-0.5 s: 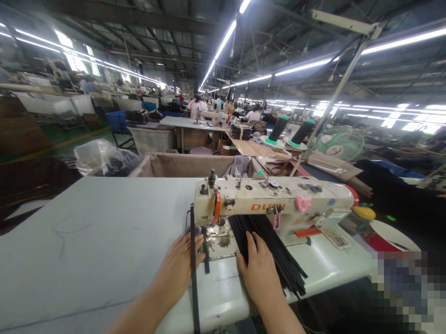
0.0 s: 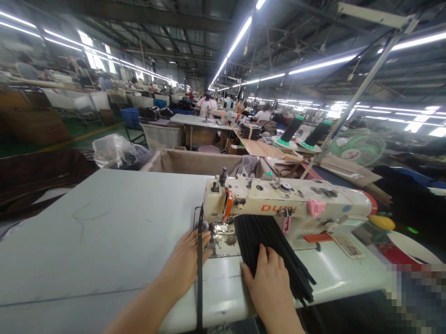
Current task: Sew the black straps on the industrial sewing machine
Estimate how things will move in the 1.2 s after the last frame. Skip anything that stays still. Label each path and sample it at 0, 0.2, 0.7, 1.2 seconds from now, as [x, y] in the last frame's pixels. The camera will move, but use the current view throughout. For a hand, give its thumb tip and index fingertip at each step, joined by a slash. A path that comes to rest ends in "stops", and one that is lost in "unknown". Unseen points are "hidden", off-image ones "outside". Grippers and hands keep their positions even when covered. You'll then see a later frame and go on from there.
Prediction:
left hand: [208, 249]/[212, 236] [208, 249]/[213, 234] [209, 249]/[213, 233] [193, 241]/[203, 233]
right hand: [250, 260]/[262, 243] [252, 260]/[261, 244] [252, 262]/[259, 247] [261, 255]/[255, 252]

